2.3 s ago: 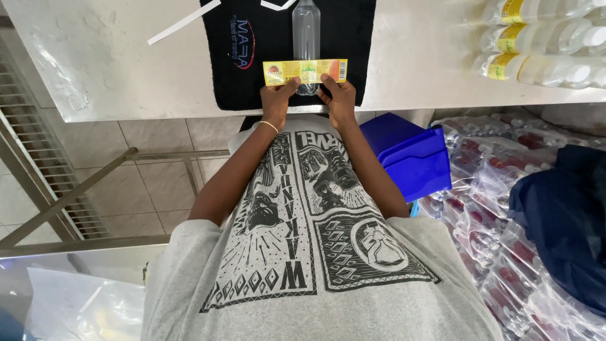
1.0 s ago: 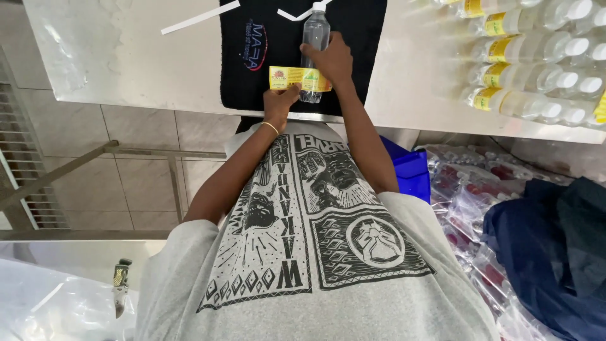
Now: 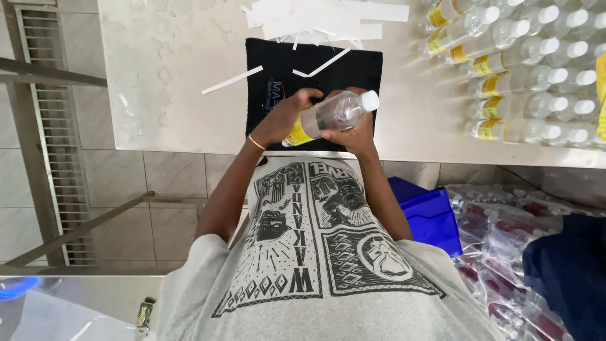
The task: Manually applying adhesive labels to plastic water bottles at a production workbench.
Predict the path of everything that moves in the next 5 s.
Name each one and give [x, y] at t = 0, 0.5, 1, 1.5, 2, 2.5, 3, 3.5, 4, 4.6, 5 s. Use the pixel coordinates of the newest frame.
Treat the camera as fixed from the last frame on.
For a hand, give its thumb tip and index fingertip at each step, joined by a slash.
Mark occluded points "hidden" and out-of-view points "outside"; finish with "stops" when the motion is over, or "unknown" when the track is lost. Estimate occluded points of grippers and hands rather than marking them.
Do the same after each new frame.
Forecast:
clear plastic water bottle: [329, 116] [303, 130] [329, 113] [398, 27] [474, 89] [477, 80] [479, 72] [482, 63] stops
yellow adhesive label: [301, 130] [289, 106] [320, 114] [377, 30] [456, 83] [458, 78] [459, 73] stops
clear plastic water bottle: hidden hidden hidden hidden hidden hidden outside [266, 43] [350, 90] [325, 107] [271, 92]
left hand: [296, 92]/[316, 89] [269, 93]/[302, 80] [307, 136]/[302, 84] [139, 130]/[146, 103] [200, 75]/[215, 63] [221, 67]/[232, 57] outside [277, 58]/[253, 29] [348, 107]/[362, 76] [310, 105]/[297, 96] [281, 105]/[257, 83]
right hand: [316, 135]/[340, 97] [310, 154]/[324, 145] [349, 127]/[346, 106] [385, 39]/[423, 22] [458, 88]/[495, 96] [471, 76]/[501, 87] [413, 114]/[436, 114] [366, 109]/[377, 104] [342, 103]/[365, 77] [317, 117]/[331, 103] [303, 135]/[304, 122]

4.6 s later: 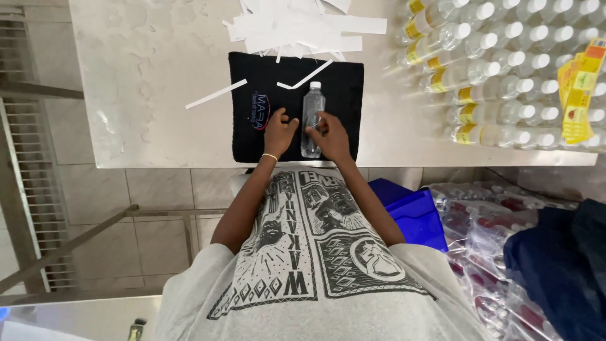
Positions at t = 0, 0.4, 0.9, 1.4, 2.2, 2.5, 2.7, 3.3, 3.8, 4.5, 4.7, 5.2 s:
clear plastic water bottle: [312, 120] [257, 107] [299, 119] [304, 118] stops
yellow adhesive label: hidden hidden hidden [582, 110] [589, 94] outside [415, 70] [279, 95] [268, 112] [275, 147] [220, 131] [286, 92]
white label backing paper: hidden hidden hidden hidden hidden hidden hidden hidden hidden [321, 88] [332, 9] hidden
left hand: [297, 118]/[283, 109] [268, 119]/[243, 98] [309, 123]/[284, 98] [311, 128]/[282, 104] [284, 131]/[261, 116] [290, 127]/[278, 113] [330, 132]/[333, 119] [303, 129]/[302, 129] [307, 141]/[309, 134] [259, 165]/[256, 165] [234, 154]/[232, 155] [280, 118]/[281, 113]
right hand: [305, 131]/[318, 115] [291, 150]/[291, 136] [339, 138]/[342, 132] [514, 116]/[526, 113] [578, 116]/[581, 117] [594, 117]/[592, 115] [441, 109]/[433, 109] [310, 134]/[342, 107] [309, 145]/[312, 134] [354, 66]/[349, 70] [347, 15]/[343, 19] [299, 128]/[297, 127]

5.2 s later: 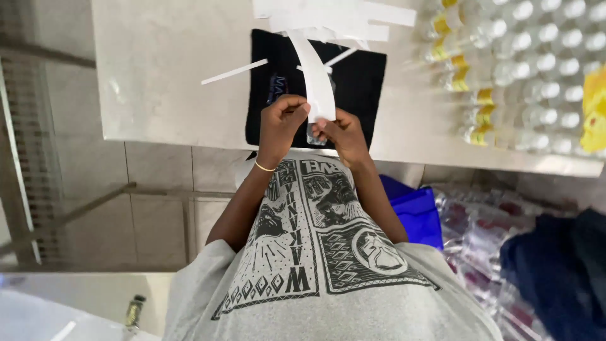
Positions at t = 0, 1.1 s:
yellow adhesive label: [316, 78] [378, 115]
left hand: [307, 104]/[307, 99] outside
right hand: [322, 117]/[318, 116] [362, 144]/[361, 142]

